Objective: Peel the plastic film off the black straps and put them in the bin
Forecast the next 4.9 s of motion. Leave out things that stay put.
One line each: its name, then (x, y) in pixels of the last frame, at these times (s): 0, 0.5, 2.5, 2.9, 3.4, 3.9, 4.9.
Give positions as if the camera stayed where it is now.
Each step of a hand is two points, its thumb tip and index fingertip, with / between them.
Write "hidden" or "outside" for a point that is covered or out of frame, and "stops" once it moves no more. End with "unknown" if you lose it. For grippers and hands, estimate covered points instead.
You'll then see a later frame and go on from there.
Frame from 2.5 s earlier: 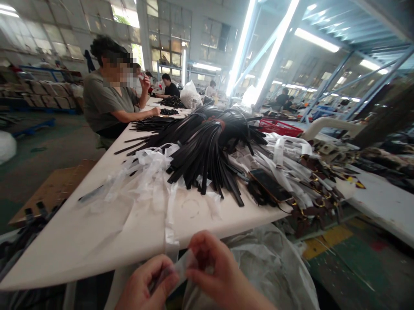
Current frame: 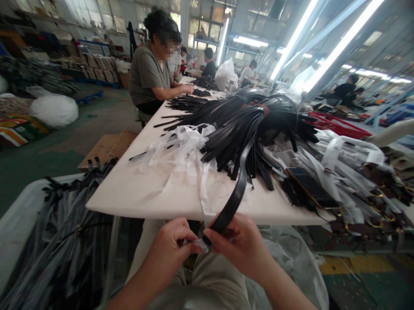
black strap: (242, 179) (243, 180) (146, 298) (169, 255) (153, 222) (141, 224) (77, 268)
translucent plastic sleeve: (205, 202) (206, 204) hidden (129, 289) (138, 234) (126, 236) (71, 275)
right hand: (207, 232)/(211, 241) (209, 232)/(214, 242) outside (202, 219)/(199, 240) (182, 195)/(180, 204) (185, 188)/(179, 194) (110, 217)/(122, 231)

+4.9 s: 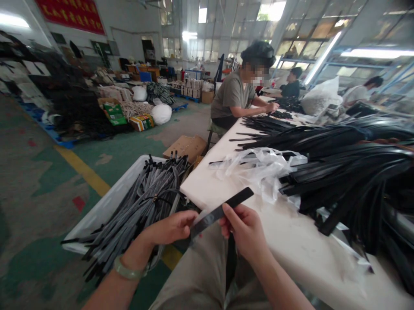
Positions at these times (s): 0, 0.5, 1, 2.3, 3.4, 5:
black strap: (197, 227) (118, 179) (176, 171) hidden hidden hidden
translucent plastic sleeve: (194, 230) (122, 172) (176, 171) hidden hidden hidden
black strap: hidden hidden hidden (283, 223) (311, 201) (318, 193)
translucent plastic sleeve: hidden hidden hidden (261, 209) (271, 196) (270, 191)
left hand: (194, 233)/(202, 235) (120, 184)/(123, 192) (184, 171)/(180, 163) (233, 273)/(263, 252) (276, 214)/(269, 198) (272, 212)/(269, 197)
right hand: (224, 204)/(223, 219) (225, 211)/(219, 205) (332, 239)/(323, 228) (251, 255)/(244, 255) (320, 218)/(308, 241) (277, 212)/(273, 212)

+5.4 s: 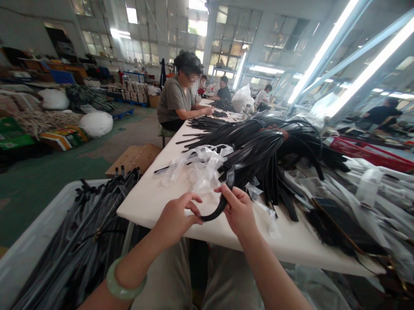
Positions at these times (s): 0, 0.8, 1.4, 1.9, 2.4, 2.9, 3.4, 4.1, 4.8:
black strap: (230, 183) (275, 305) (249, 215) (194, 226) (191, 239) (198, 246) (207, 253) (212, 262) (192, 262)
translucent plastic sleeve: (201, 191) (182, 224) (163, 260) (147, 265) (153, 267) (175, 262) (182, 269) (153, 271) (145, 267)
right hand: (223, 189)/(214, 192) outside (216, 217)/(219, 239) (208, 208)/(214, 220) (200, 221)/(208, 232) (202, 232)/(211, 243) (209, 239)/(218, 250) (182, 272)/(192, 274) (177, 257)/(184, 277)

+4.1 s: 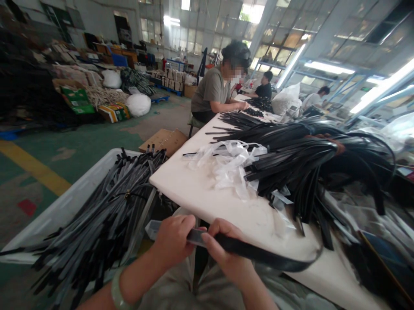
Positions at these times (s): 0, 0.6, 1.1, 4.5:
black strap: (230, 245) (212, 237) (199, 232) hidden
translucent plastic sleeve: (175, 232) (169, 227) (162, 227) hidden
left hand: (196, 229)/(189, 233) (190, 220)/(182, 227) (185, 218)/(179, 225) (210, 214)/(195, 225)
right hand: (205, 240)/(211, 246) (202, 227)/(203, 246) (201, 221)/(198, 231) (221, 231)/(218, 203)

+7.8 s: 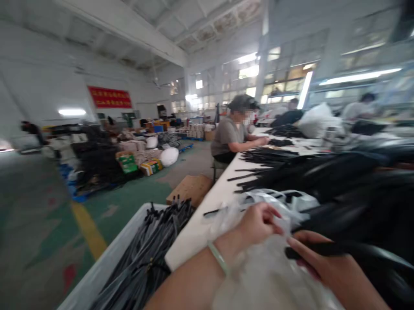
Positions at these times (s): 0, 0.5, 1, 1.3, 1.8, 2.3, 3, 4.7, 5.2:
black strap: hidden outside outside outside outside (408, 246) (375, 241) (319, 245) (281, 263)
translucent plastic sleeve: (268, 254) (286, 260) (294, 279) (290, 280) (289, 276) (282, 279) (275, 275) (277, 270) (265, 279)
left hand: (284, 235)/(280, 220) (300, 241)/(291, 225) (317, 267)/(301, 239) (317, 272)/(305, 243) (318, 260)/(305, 237) (309, 248)/(305, 229) (322, 247)/(313, 226) (326, 244)/(309, 225) (310, 236)/(301, 218)

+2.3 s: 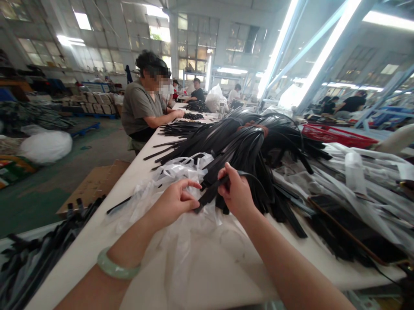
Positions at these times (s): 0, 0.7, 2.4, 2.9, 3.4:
black strap: (245, 175) (233, 179) (208, 198) (182, 232) (176, 234)
translucent plastic sleeve: (183, 245) (176, 249) (179, 241) (168, 258) (163, 260)
left hand: (201, 204)/(200, 189) (208, 200)/(205, 184) (211, 195)/(204, 183) (201, 194)/(198, 181) (197, 192)/(194, 179)
right hand: (226, 163)/(221, 178) (210, 177)/(209, 191) (222, 165)/(221, 179) (206, 179)/(214, 190) (196, 190)/(206, 202)

